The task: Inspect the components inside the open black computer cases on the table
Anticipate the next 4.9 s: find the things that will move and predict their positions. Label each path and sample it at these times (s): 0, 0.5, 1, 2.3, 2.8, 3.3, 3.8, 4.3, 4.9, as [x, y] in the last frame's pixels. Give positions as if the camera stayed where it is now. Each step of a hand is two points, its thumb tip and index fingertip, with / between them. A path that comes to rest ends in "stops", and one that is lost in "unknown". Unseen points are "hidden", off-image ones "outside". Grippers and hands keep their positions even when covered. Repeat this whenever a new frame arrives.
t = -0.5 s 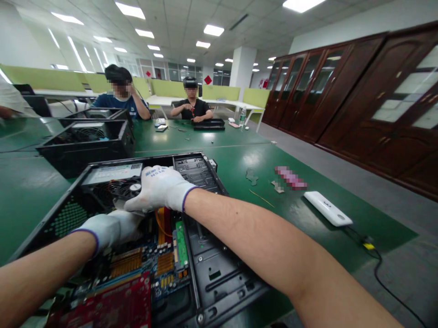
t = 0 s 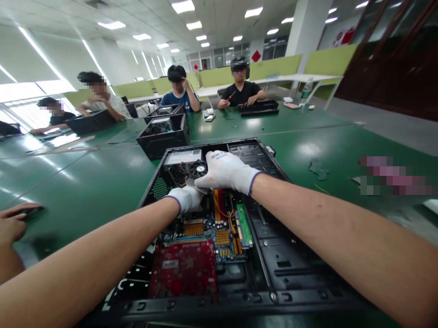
black computer case with red graphics card and orange heatsinks: [222, 228] [222, 228] [213, 229] [108, 220] [17, 212] stops
black computer case with silver hard drive: [164, 135] [164, 135] [164, 135] [164, 135] [164, 135] [164, 135] [161, 147] [164, 167] [182, 207]
black CPU cooler fan with white hub: [201, 171] [200, 175] [205, 197] [82, 204] [82, 204] hidden hidden hidden hidden
right hand: [196, 183]/[207, 167] [197, 187]/[207, 172] [200, 204]/[208, 188] unknown

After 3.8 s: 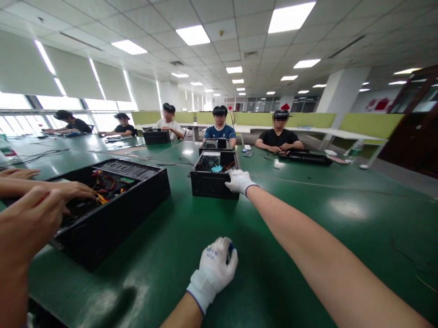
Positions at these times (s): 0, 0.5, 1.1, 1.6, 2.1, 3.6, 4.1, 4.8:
black computer case with silver hard drive: [215, 175] [230, 200] [282, 266] outside outside stops
CPU cooler fan with turquoise blades: [216, 169] [216, 169] [216, 169] [216, 169] [274, 268] [303, 234] [306, 235] [301, 235]
left hand: [232, 250]/[232, 247] [228, 245]/[227, 239] [268, 286]/[258, 287] outside outside outside outside [281, 288]/[276, 269]
right hand: [227, 183]/[229, 175] [246, 211]/[253, 206] outside outside [306, 300]/[298, 287] [312, 250]/[313, 247] [320, 261]/[317, 247] [328, 264]/[325, 255]

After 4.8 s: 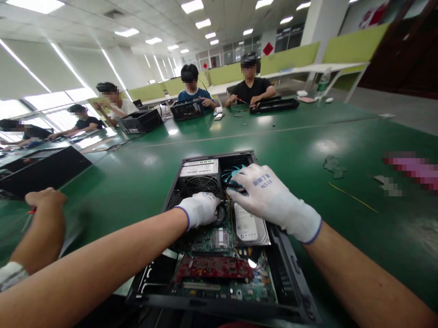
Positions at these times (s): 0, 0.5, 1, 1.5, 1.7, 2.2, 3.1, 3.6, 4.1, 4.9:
black computer case with silver hard drive: [222, 241] [222, 241] [222, 241] [222, 241] [222, 241] [222, 241] [222, 241] [222, 241] [222, 241] [209, 241]
CPU cooler fan with turquoise blades: [236, 177] [237, 177] [235, 177] [235, 178] [235, 177] [235, 177] [234, 176] [235, 176] [235, 176] [30, 181]
left hand: [216, 218]/[218, 207] [216, 218]/[218, 204] [215, 216]/[218, 207] [213, 216]/[218, 208] [212, 215]/[218, 207] [213, 216]/[218, 208] [216, 216]/[221, 207] [217, 218]/[220, 207] [216, 222]/[221, 205] [220, 217]/[215, 217]
right hand: [230, 191]/[236, 186] [229, 192]/[237, 188] [229, 192]/[236, 188] [230, 192]/[237, 188] [230, 192]/[237, 188] [230, 193]/[237, 189] [230, 193]/[236, 188] [230, 193]/[236, 188] [229, 193]/[236, 188] [263, 208]/[255, 179]

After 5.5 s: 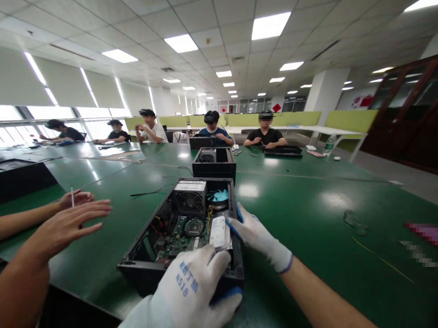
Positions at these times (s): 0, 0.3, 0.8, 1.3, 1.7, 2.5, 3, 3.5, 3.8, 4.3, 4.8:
black computer case with silver hard drive: [192, 237] [165, 231] [127, 221] [102, 203] stops
black computer case with dark motherboard: [214, 164] [214, 164] [214, 164] [214, 164] [212, 166] [222, 184] [245, 215] [249, 219] [253, 228] [255, 231] [263, 236]
thin black cable: [159, 190] [159, 190] [159, 190] [159, 190] [159, 190] [159, 190] [159, 190] [182, 231] [182, 216] [180, 227] [180, 227]

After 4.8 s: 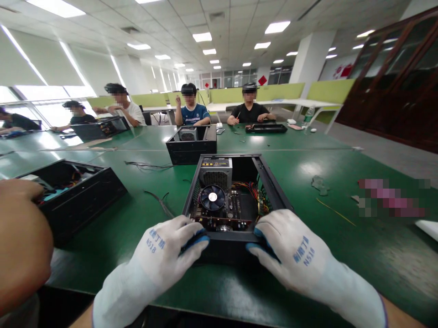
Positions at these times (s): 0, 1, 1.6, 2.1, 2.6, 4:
black computer case with dark motherboard: [236, 208] [238, 221] stops
CPU cooler fan with dark blue blades: [213, 198] [207, 208] [235, 192] [240, 180] [245, 181] [245, 181]
left hand: [204, 239]/[204, 231] [196, 260]/[198, 253] [197, 259]/[197, 255] [197, 260]/[196, 255] [228, 225]/[231, 178] [215, 213]/[218, 203]
right hand: [254, 246]/[259, 235] [216, 225]/[206, 191] [236, 207]/[239, 187] [233, 188]/[238, 179] [233, 214]/[230, 211] [251, 183]/[256, 193]

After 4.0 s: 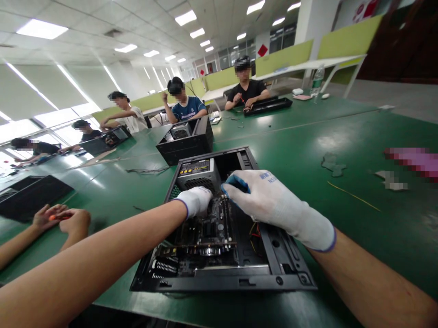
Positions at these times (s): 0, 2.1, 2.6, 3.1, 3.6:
black computer case with dark motherboard: [220, 228] [202, 229] [147, 219] [112, 217] [82, 215]
left hand: [207, 215]/[211, 202] [205, 199]/[209, 192] [119, 198]/[127, 203] [145, 220]/[155, 217] [175, 215]/[178, 214]
right hand: [225, 184]/[235, 194] [253, 180]/[250, 184] [183, 184]/[183, 184] unknown

